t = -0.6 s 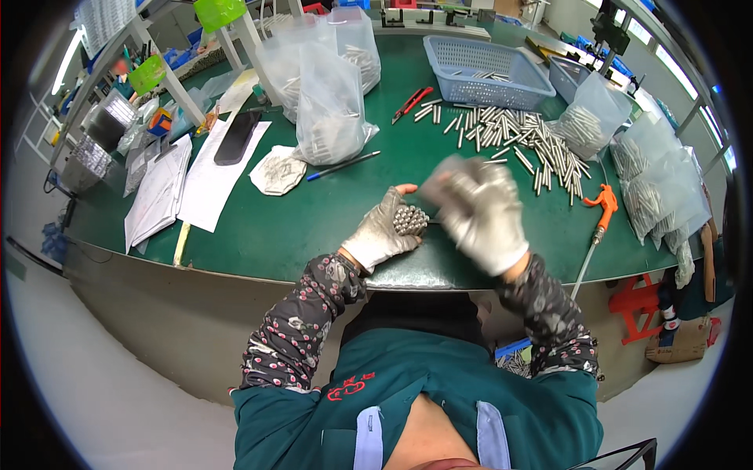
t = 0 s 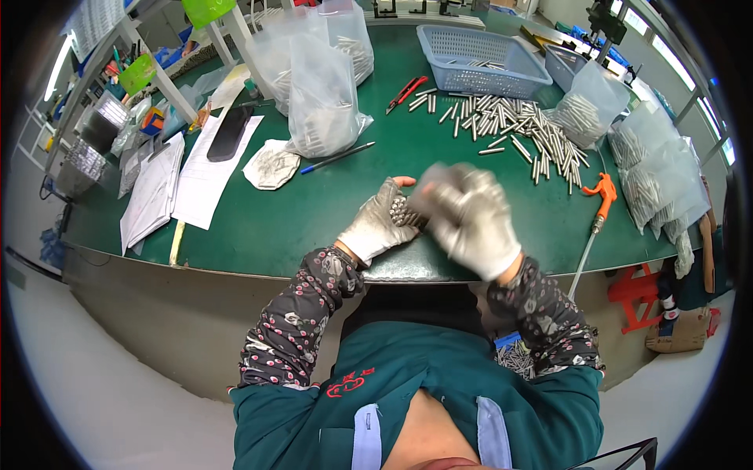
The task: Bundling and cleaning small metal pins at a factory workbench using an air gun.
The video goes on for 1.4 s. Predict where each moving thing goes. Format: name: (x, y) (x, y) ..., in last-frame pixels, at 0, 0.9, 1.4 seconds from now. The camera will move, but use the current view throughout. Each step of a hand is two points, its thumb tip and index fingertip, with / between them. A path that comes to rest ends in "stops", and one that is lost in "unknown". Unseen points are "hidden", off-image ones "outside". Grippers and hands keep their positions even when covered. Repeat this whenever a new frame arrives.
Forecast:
gray-brown abrasive pad: (433, 192) (419, 183) (417, 189)
left hand: (414, 233)/(411, 182) (417, 240)/(404, 171) (415, 240)/(401, 169)
right hand: (440, 216)/(438, 193) (433, 191)/(430, 178) (436, 196)/(433, 180)

